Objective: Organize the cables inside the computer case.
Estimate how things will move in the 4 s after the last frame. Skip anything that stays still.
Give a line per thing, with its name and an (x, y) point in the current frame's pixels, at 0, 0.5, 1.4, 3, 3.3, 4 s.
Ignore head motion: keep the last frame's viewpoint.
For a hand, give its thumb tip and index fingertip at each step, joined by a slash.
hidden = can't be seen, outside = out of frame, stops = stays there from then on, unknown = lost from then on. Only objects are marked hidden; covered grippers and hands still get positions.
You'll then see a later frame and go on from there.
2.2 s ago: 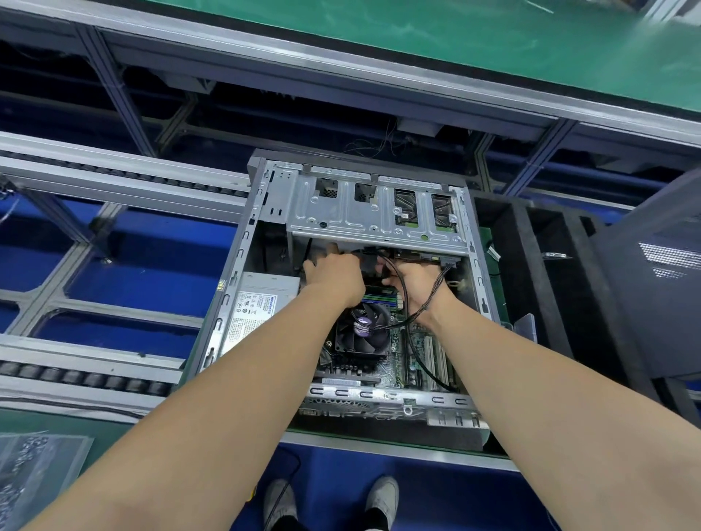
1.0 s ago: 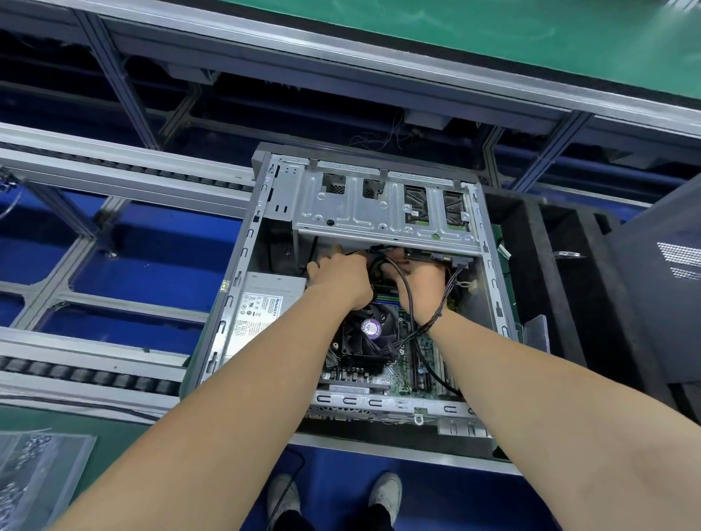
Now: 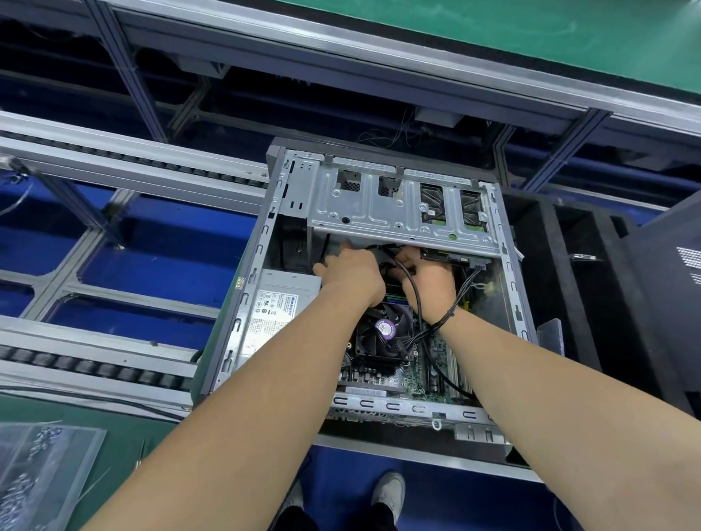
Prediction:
black and yellow power cable bundle: (386, 261) (391, 263) (394, 262) (395, 263) (398, 263) (405, 264)
left hand: (357, 293)/(360, 278) (359, 279)/(356, 266) (362, 272)/(364, 265) (360, 264)/(362, 265) (374, 259)/(368, 262) (391, 265)/(362, 257)
right hand: (394, 270)/(396, 262) (417, 270)/(423, 286) (413, 274)/(413, 279) (409, 261)/(413, 270) (407, 267)/(411, 270) (419, 275)/(414, 277)

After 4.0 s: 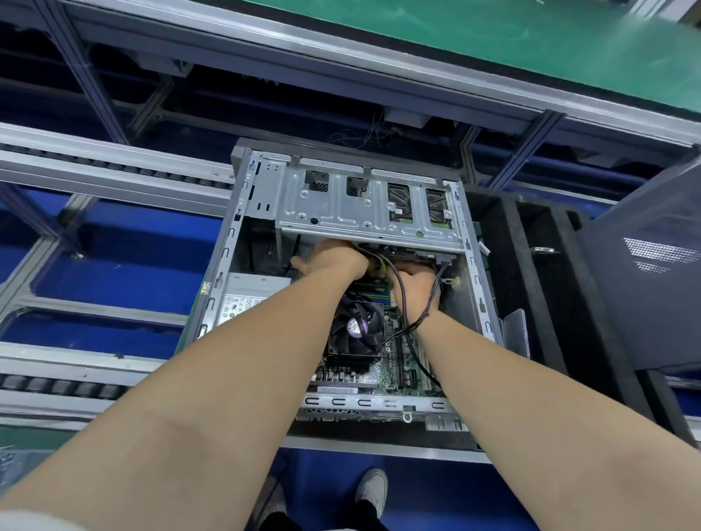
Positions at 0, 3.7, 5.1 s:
black and yellow power cable bundle: (377, 263) (348, 258) (356, 263)
left hand: (363, 263)/(334, 256) (320, 260)/(316, 250) (328, 275)/(326, 265)
right hand: (391, 273)/(386, 275) (339, 287)/(339, 270) (382, 268)/(379, 279)

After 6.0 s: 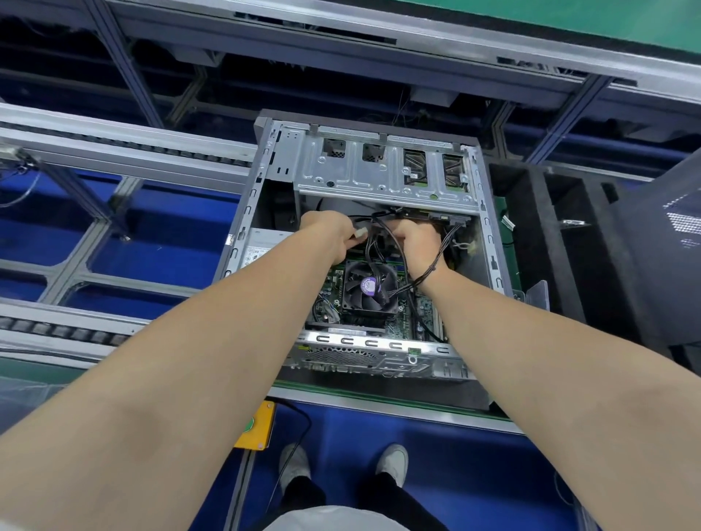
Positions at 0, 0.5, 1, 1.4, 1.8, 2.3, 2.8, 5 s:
right hand: (393, 231)/(398, 244) (377, 218)/(375, 225) (362, 244)/(370, 226) (357, 244)/(372, 243) (363, 236)/(373, 231) (381, 241)/(380, 232) (388, 241)/(379, 218) (375, 237)/(383, 225)

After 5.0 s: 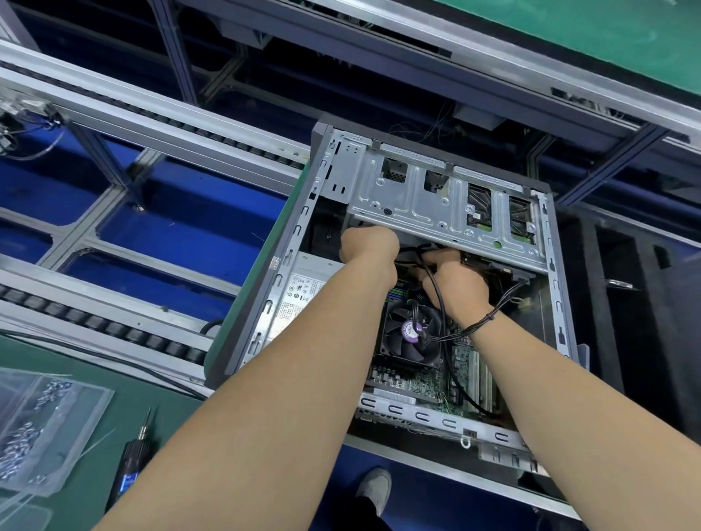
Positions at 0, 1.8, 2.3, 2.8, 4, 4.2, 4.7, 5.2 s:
black and yellow power cable bundle: (409, 258) (433, 270) (391, 269) stops
black SATA cable with white label: (549, 276) (549, 276) (549, 276) (549, 276) (546, 269) (542, 271) (606, 262) (562, 283)
left hand: (374, 233)/(365, 231) (407, 269)/(383, 257) (512, 379)/(471, 368) (520, 320)/(528, 337) (565, 290)/(560, 289) (560, 289)/(561, 295) (622, 275)/(626, 285) (619, 306)/(631, 289)
right hand: (416, 270)/(426, 257) (435, 286)/(435, 271) (501, 324)/(471, 316) (549, 306)/(521, 312) (605, 297)/(586, 290) (594, 294)/(580, 286) (653, 274)/(640, 297) (672, 274)/(658, 262)

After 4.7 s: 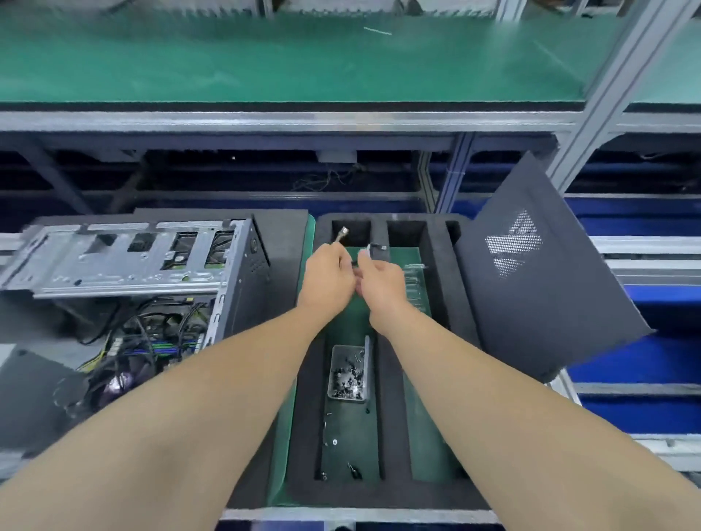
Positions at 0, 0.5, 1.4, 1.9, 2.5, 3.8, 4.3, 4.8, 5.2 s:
black SATA cable with white label: (353, 254) (219, 298) (172, 318) (193, 324) (193, 332) (177, 363) (186, 345) (189, 338) (198, 326)
left hand: (340, 264)/(344, 272) (185, 307)/(165, 292) (141, 311)/(154, 301) (162, 319)/(164, 322) (161, 314)/(162, 321) (121, 399)/(131, 382) (128, 365)/(123, 353) (138, 356)/(144, 345) (138, 323)/(153, 327)
right hand: (362, 254)/(351, 279) (230, 264)/(213, 259) (128, 298)/(114, 300) (185, 311)/(170, 322) (185, 313)/(154, 330) (153, 354)/(144, 357) (182, 361)/(181, 338) (178, 341)/(170, 333) (188, 342)/(189, 328)

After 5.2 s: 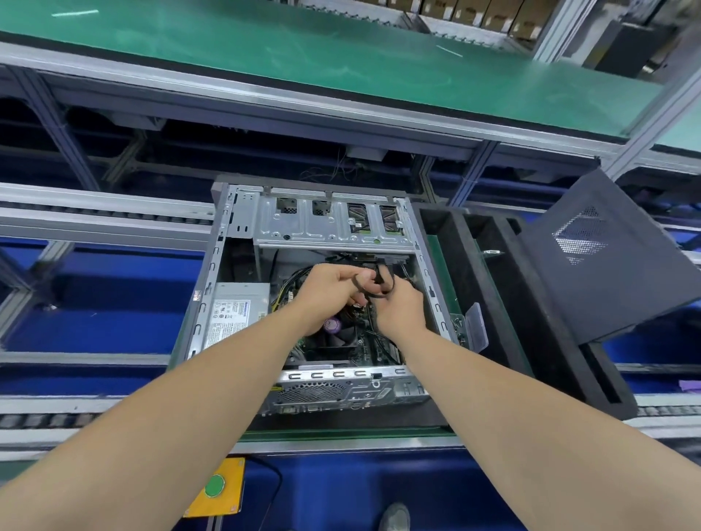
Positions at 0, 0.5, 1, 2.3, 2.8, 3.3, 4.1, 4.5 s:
black SATA cable with white label: (375, 284) (377, 300) (381, 302) (389, 312) (391, 312) (395, 316) stops
left hand: (367, 273)/(376, 277) (375, 319)/(381, 295) (373, 325)/(353, 304) (376, 332)/(347, 295) (369, 322)/(378, 305) (359, 323)/(377, 318) stops
right hand: (380, 295)/(373, 284) (389, 301)/(384, 304) (387, 299)/(379, 305) (386, 293)/(384, 294) (387, 307)/(383, 299) (396, 300)/(378, 296) (400, 300)/(385, 290) (399, 300)/(385, 289)

